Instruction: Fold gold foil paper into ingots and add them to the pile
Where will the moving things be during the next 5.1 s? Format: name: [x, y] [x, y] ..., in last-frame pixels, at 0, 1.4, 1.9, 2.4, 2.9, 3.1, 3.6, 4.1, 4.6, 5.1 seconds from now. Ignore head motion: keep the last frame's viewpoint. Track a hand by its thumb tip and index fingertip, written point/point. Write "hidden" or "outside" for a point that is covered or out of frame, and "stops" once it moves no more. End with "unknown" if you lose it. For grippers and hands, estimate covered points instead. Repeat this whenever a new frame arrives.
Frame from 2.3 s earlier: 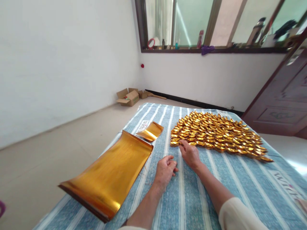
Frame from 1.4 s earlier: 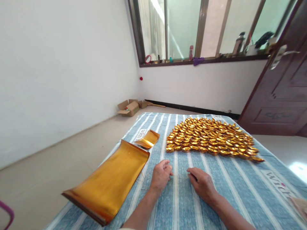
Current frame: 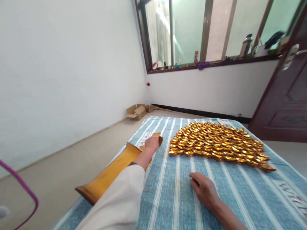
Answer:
small gold foil sheet: hidden [198, 184] [199, 190] [195, 183] [194, 182] [194, 182] [191, 182] [193, 182] stops
right hand: [193, 180]/[188, 178] [209, 181]/[204, 180] [214, 189]/[207, 187] [204, 184]/[203, 181] [203, 193]/[202, 192] [202, 190]/[204, 195] [201, 187]/[202, 192] [199, 184]/[201, 185] [204, 183]/[206, 182] [205, 182]/[209, 183]

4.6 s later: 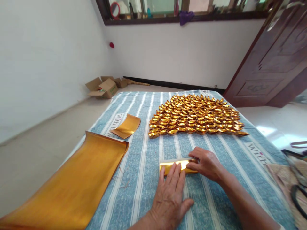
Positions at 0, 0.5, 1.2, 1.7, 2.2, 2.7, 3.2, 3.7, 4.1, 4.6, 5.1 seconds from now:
right hand: [188, 163]/[190, 161] [189, 161]/[192, 161] [189, 161]/[193, 162] [188, 161]/[192, 161] [189, 161]/[193, 161] [189, 161]/[193, 161] [186, 165]/[187, 160] [187, 168]/[186, 156] [188, 168]/[186, 155] [199, 168]/[195, 153] [187, 169]/[186, 155]

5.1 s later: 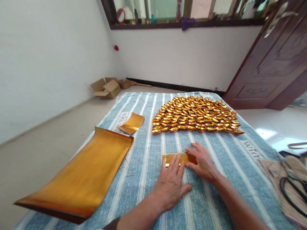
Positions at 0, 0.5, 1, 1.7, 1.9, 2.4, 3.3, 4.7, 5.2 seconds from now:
left hand: [192, 186]/[185, 163] [193, 189]/[187, 165] [177, 184]/[179, 167] [158, 178]/[164, 168] [158, 177]/[162, 169] [173, 172]/[175, 171] [173, 167]/[176, 167] [170, 158]/[170, 161] [169, 158]/[166, 160]
right hand: [187, 162]/[186, 150] [187, 163]/[186, 151] [187, 164]/[187, 151] [188, 164]/[186, 152] [188, 163]/[186, 152] [187, 164]/[186, 151] [187, 159]/[185, 163] [180, 160]/[181, 167] [180, 159]/[180, 164]

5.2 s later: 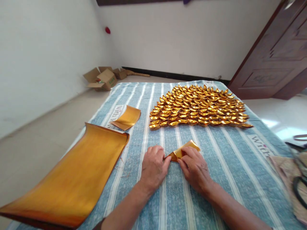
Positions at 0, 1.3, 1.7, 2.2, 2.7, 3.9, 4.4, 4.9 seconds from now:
left hand: [168, 156]/[165, 159] [177, 175]/[179, 163] [177, 174]/[179, 163] [177, 175]/[179, 162] [177, 175]/[179, 162] [176, 179]/[180, 162] stops
right hand: [181, 158]/[180, 163] [181, 158]/[181, 166] [181, 159]/[180, 165] [182, 159]/[181, 166] [182, 159]/[180, 165] [179, 165]/[177, 162] [184, 169]/[178, 162] [182, 170]/[179, 164]

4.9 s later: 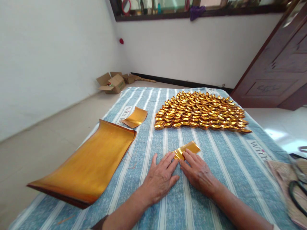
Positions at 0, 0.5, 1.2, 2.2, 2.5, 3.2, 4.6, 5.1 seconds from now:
small gold foil sheet: [183, 152] [183, 152] [183, 152] [185, 150] [186, 150] [186, 151] [173, 169] [174, 168]
left hand: [178, 175]/[180, 161] [177, 176]/[179, 159] [169, 172]/[168, 157] [176, 168]/[180, 157] [176, 169]/[179, 157] [174, 162]/[178, 156] [180, 151]/[191, 146] unknown
right hand: [183, 166]/[180, 161] [183, 166]/[179, 160] [182, 166]/[179, 161] [183, 165]/[179, 160] [183, 164]/[181, 164] [192, 151]/[195, 147] [183, 166]/[179, 167] [177, 175]/[175, 168]

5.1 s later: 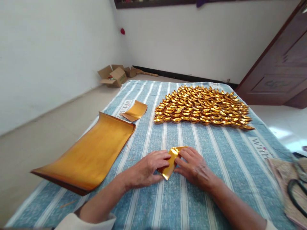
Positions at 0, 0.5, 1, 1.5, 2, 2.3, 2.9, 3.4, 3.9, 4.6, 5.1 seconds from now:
small gold foil sheet: [171, 162] [173, 157] stops
right hand: [173, 169]/[172, 162] [174, 166]/[176, 165] [175, 165]/[175, 163] [177, 164]/[173, 160] [178, 165]/[171, 160] [178, 167]/[169, 161] [179, 167]/[169, 162] [180, 166]/[170, 162] [176, 168]/[170, 161] [169, 172]/[168, 158] [169, 172]/[167, 158]

